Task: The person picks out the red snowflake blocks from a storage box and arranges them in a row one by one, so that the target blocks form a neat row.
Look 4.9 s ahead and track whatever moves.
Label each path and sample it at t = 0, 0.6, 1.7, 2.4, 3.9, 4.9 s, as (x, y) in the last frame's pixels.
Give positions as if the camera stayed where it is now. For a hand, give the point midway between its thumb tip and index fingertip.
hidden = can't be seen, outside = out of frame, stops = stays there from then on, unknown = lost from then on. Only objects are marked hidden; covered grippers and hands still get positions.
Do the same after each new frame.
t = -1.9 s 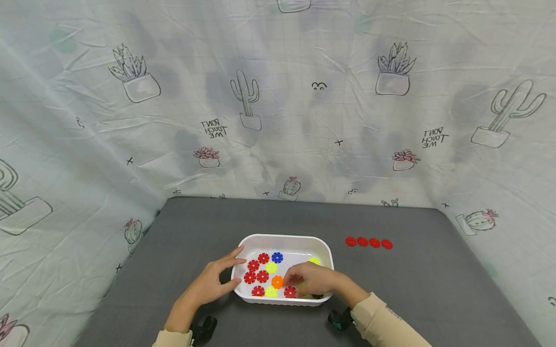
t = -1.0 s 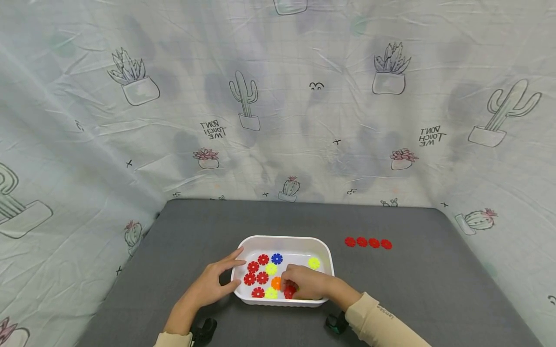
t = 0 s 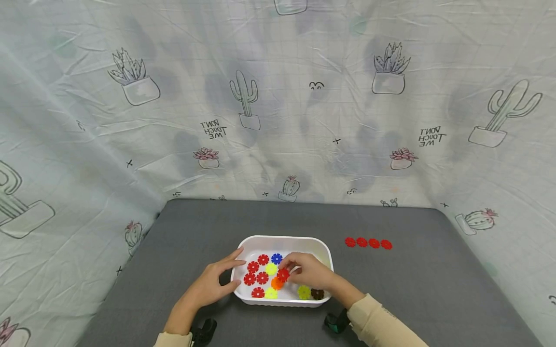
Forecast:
red snowflake block: (283, 275) (315, 244) (399, 239) stops
right hand: (280, 278) (314, 246) (401, 240) (402, 243) (357, 237) (248, 268)

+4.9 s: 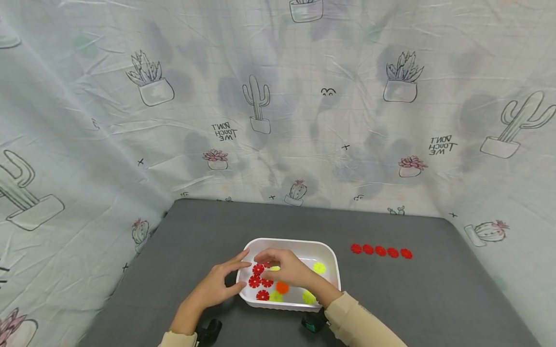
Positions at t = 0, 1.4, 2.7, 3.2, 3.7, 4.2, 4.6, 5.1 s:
red snowflake block: (262, 295) (262, 292) (266, 268) (294, 254) (332, 246) (355, 251) (358, 257) (358, 258)
right hand: (254, 270) (253, 299) (263, 270) (290, 255) (331, 248) (355, 252) (357, 258) (357, 259)

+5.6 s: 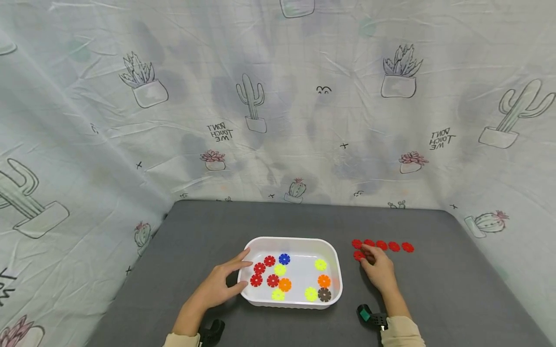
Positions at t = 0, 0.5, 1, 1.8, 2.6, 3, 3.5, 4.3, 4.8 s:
right hand: (361, 254) (360, 250) (351, 244) (299, 253) (263, 270) (265, 277) (264, 283) stops

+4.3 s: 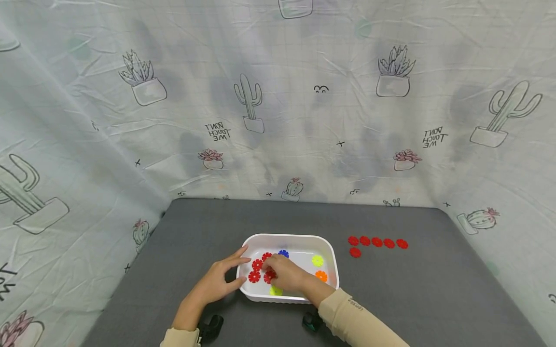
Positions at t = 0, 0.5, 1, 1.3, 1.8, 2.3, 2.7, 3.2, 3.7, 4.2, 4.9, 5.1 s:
red snowflake block: (269, 277) (269, 274) (266, 267) (266, 263) (283, 251) (327, 241) (352, 243) (370, 247) (368, 251) stops
right hand: (263, 280) (262, 280) (261, 273) (262, 266) (280, 253) (325, 243) (352, 244) (369, 249) (366, 252) (368, 252) (366, 248) (360, 245)

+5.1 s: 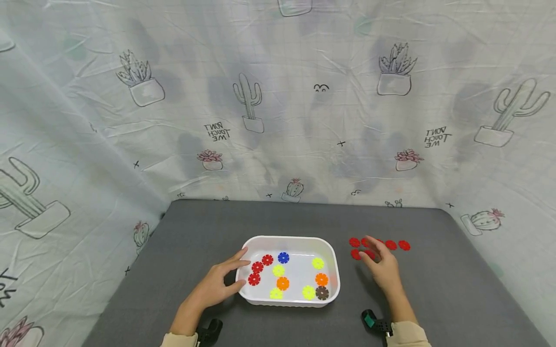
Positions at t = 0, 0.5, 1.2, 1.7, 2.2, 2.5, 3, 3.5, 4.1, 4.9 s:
red snowflake block: (268, 259) (268, 259) (268, 259) (268, 259) (268, 259) (268, 260) (267, 262) (267, 260) (267, 256) (273, 246)
right hand: (362, 247) (326, 245) (259, 247) (260, 255) (262, 258) (263, 261) (262, 264) (260, 265) (259, 260) (269, 248)

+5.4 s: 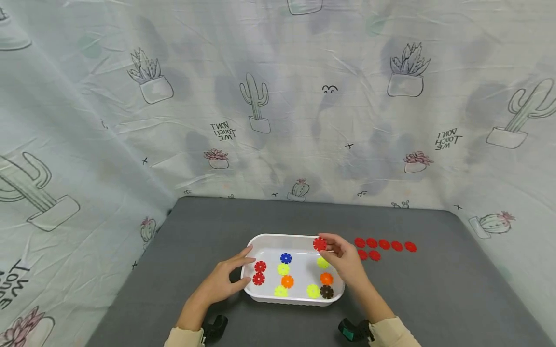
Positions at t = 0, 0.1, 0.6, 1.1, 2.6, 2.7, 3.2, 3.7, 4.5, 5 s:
red snowflake block: (320, 244) (330, 242) (374, 244) (391, 250) (387, 256) stops
right hand: (317, 245) (328, 245) (375, 246) (392, 252) (386, 250) (384, 249) (359, 244) (303, 241) (258, 252) (255, 269)

